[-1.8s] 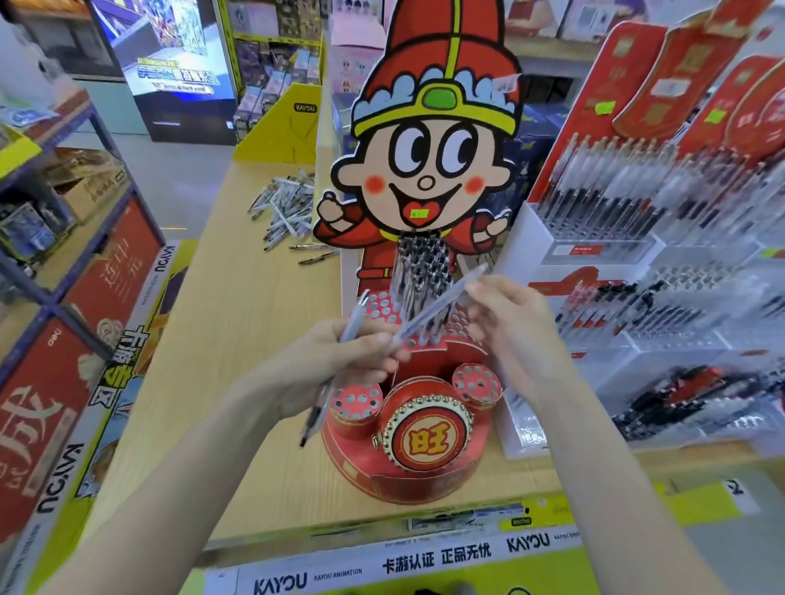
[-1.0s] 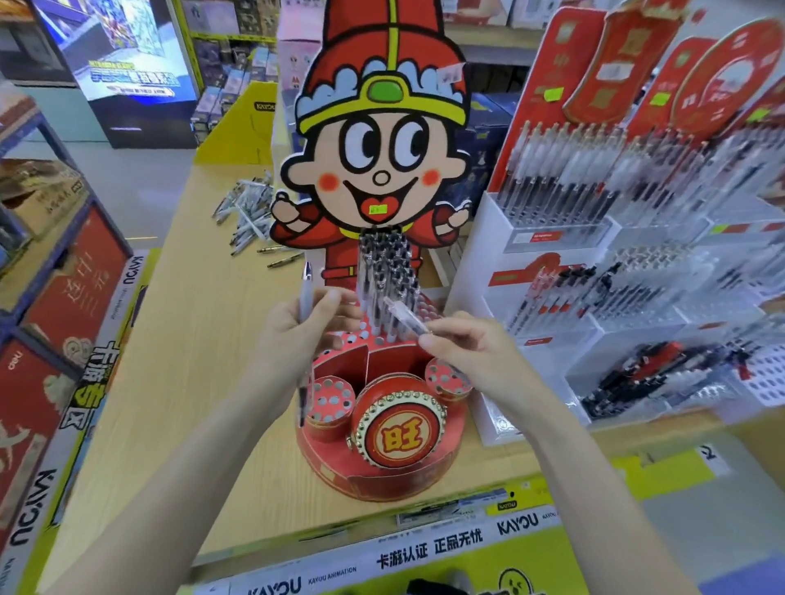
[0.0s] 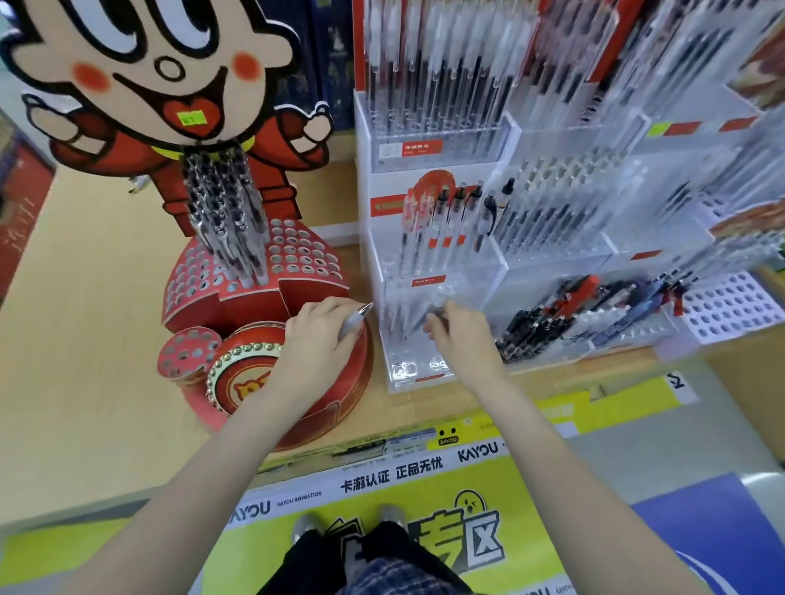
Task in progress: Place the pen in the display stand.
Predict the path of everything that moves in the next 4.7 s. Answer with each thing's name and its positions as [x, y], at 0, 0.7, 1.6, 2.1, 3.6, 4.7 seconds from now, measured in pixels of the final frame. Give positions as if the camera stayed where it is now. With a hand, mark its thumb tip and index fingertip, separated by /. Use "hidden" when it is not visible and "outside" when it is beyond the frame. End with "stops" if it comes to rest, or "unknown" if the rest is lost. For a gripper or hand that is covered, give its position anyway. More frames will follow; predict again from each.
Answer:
translucent pen with silver tip: [355, 319] [363, 318] [325, 317] [298, 324] [740, 24] hidden
left hand: [351, 321]/[363, 302] [382, 329]/[388, 333] [282, 293]/[292, 273] [199, 297]/[215, 278] [656, 83]/[671, 53] outside
right hand: [431, 310]/[430, 316] [373, 307]/[368, 295] [363, 345]/[360, 339] [286, 313]/[286, 297] [743, 26]/[749, 15] [54, 317]/[61, 292]

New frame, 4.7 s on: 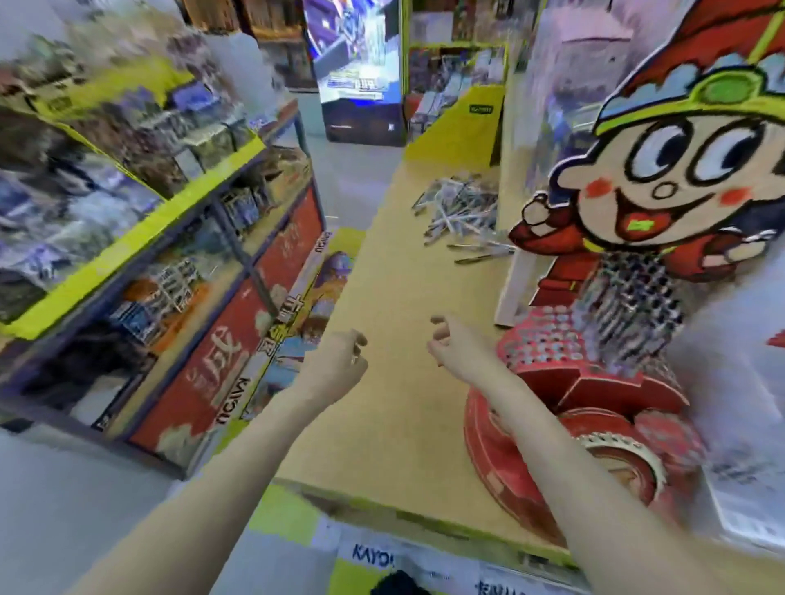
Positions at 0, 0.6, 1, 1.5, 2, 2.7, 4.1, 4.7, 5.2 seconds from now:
bunch of black and white pens: hidden hidden hidden hidden [418, 234] [365, 243] outside outside outside
bunch of clear black-topped pens: hidden hidden [467, 256] [433, 292] [453, 266] [424, 269] outside outside outside
left hand: [361, 352]/[364, 339] [408, 243]/[411, 229] [436, 233]/[440, 223] [430, 239]/[431, 225] [407, 244]/[405, 244] [379, 248]/[371, 247] outside outside outside
right hand: [428, 340]/[428, 320] [496, 259]/[499, 230] [482, 256]/[473, 232] [440, 304]/[436, 283] [447, 265]/[450, 269] [416, 270]/[415, 272] outside outside outside

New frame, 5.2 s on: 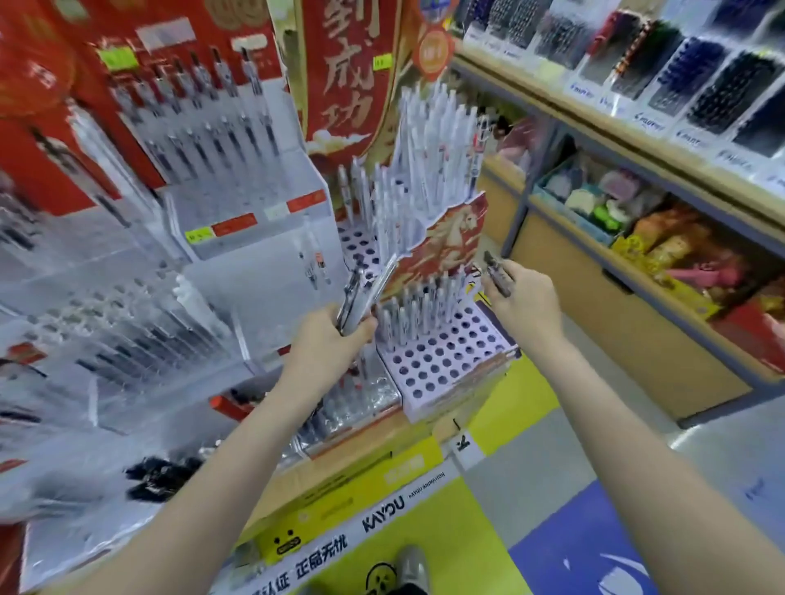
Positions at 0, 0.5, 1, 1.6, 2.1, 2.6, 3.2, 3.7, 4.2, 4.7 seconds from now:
bunch of black and white pens: [357, 301] [367, 293] [355, 295] [369, 322] [352, 329] [389, 283] [394, 297] stops
bunch of clear black-topped pens: [498, 275] [480, 278] [520, 295] [464, 284] [439, 310] [619, 292] [500, 254] [493, 263] [489, 261] [481, 271]
white gel pen: hidden hidden hidden [405, 271] [404, 260] [532, 255] [478, 276] [469, 286] [467, 286] hidden
left hand: [374, 314]/[368, 328] [384, 307]/[380, 320] [375, 305]/[372, 312] [419, 324]/[410, 329] [400, 307]/[405, 317] [408, 297]/[404, 311] [390, 304]/[376, 298] [392, 304]/[384, 301] stops
right hand: [487, 267]/[493, 274] [470, 282]/[479, 297] [483, 253]/[496, 286] [462, 212]/[459, 236] [393, 326]/[402, 330] [581, 255]/[585, 256] [493, 252]/[502, 251] [477, 265]/[502, 273] [465, 275]/[498, 280] [459, 282]/[477, 297]

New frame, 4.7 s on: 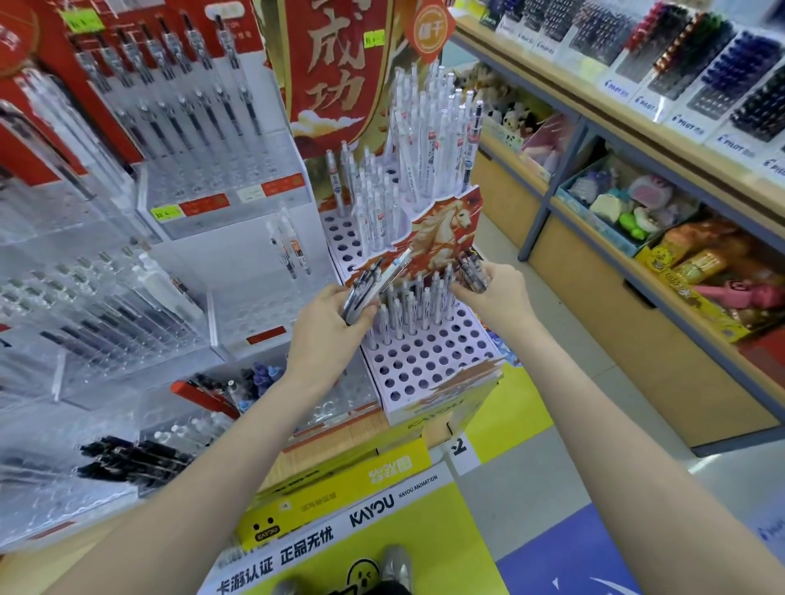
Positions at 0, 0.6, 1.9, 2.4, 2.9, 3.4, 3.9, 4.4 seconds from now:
bunch of black and white pens: [370, 290] [384, 322] [362, 291] [365, 291] [336, 335] [266, 327] outside outside
bunch of clear black-topped pens: [472, 272] [486, 302] [483, 277] [484, 278] [445, 293] [353, 236] [137, 268] outside
white gel pen: [390, 272] [431, 286] [461, 289] [460, 289] hidden hidden hidden hidden
left hand: [373, 298]/[367, 298] [423, 318]/[430, 321] [366, 305]/[367, 305] [365, 306]/[369, 309] [388, 341]/[395, 339] [321, 336]/[332, 332] outside outside
right hand: [449, 282]/[466, 299] [449, 261]/[447, 267] [463, 283]/[473, 294] [466, 286]/[479, 300] [384, 293]/[389, 287] [291, 264]/[301, 270] [57, 157]/[39, 216] outside

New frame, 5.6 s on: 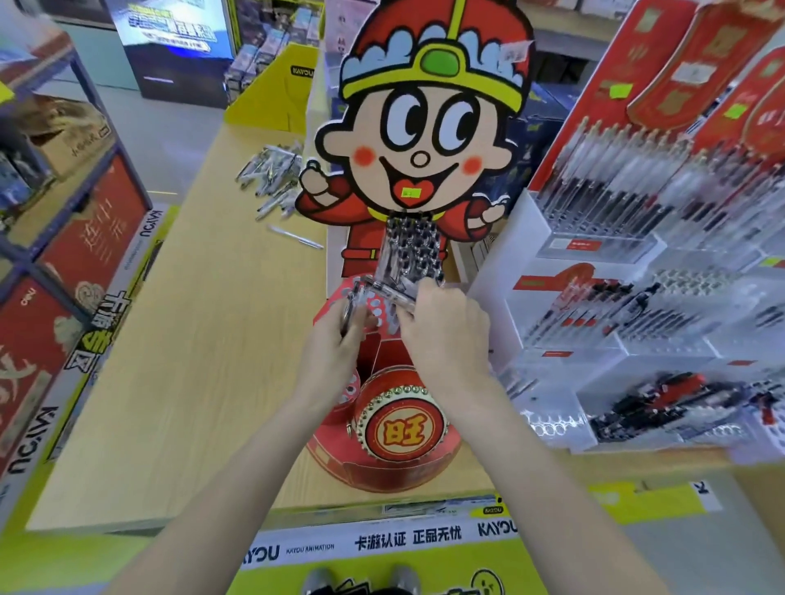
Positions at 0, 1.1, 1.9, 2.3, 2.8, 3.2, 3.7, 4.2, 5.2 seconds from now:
bunch of black and white pens: [351, 307] [399, 365] [405, 347] [396, 350] [414, 358] [416, 354] hidden hidden hidden
bunch of clear black-topped pens: [395, 294] [493, 341] [520, 346] [512, 329] [463, 326] [512, 325] [563, 361] [523, 328] [514, 309]
clear pen with dark top: hidden hidden [456, 363] [466, 344] stops
clear pen with dark top: hidden hidden hidden hidden hidden hidden [507, 335] [491, 347] [479, 343]
left hand: [366, 303]/[372, 324] [433, 342]/[435, 374] [457, 331]/[456, 336] [404, 346]/[414, 354] [417, 360]/[413, 366] [422, 354]/[429, 375] [471, 364]/[487, 354] [423, 365]/[430, 336] [420, 362]/[427, 333]
right hand: [398, 291]/[415, 288] [442, 319]/[439, 319] [469, 354]/[469, 345] [493, 329]/[502, 329] [463, 331]/[470, 330] [469, 325]/[471, 326] [524, 323]/[516, 336] [498, 328]/[519, 350] [496, 313]/[500, 329]

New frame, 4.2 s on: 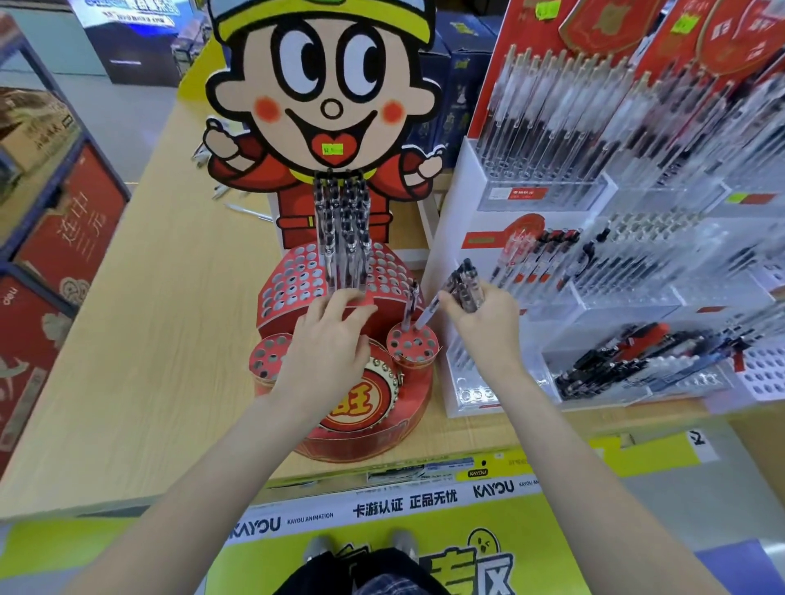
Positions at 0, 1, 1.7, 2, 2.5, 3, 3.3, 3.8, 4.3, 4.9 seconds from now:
bunch of clear black-topped pens: [464, 287] [459, 269] [427, 301] [472, 297] [464, 266] [388, 273] [388, 263] [406, 274] [406, 276] [396, 272]
clear pen with dark top: hidden hidden hidden hidden hidden [469, 301] [472, 320] [452, 306] [440, 306] [432, 311]
left hand: [361, 333]/[370, 302] [360, 330]/[369, 300] [355, 335]/[365, 307] [360, 326]/[369, 306] [422, 315]/[420, 322] [380, 289]/[379, 322] [379, 288]/[374, 300] [390, 294]/[380, 301] [390, 296]/[379, 302] [379, 300]/[369, 310]
right hand: [440, 289]/[459, 310] [441, 274]/[447, 291] [419, 300]/[430, 305] [432, 278]/[437, 301] [443, 223]/[412, 245] [456, 277]/[457, 299] [481, 317]/[471, 303] [451, 295]/[452, 289] [431, 307]/[440, 310] [488, 263]/[486, 266]

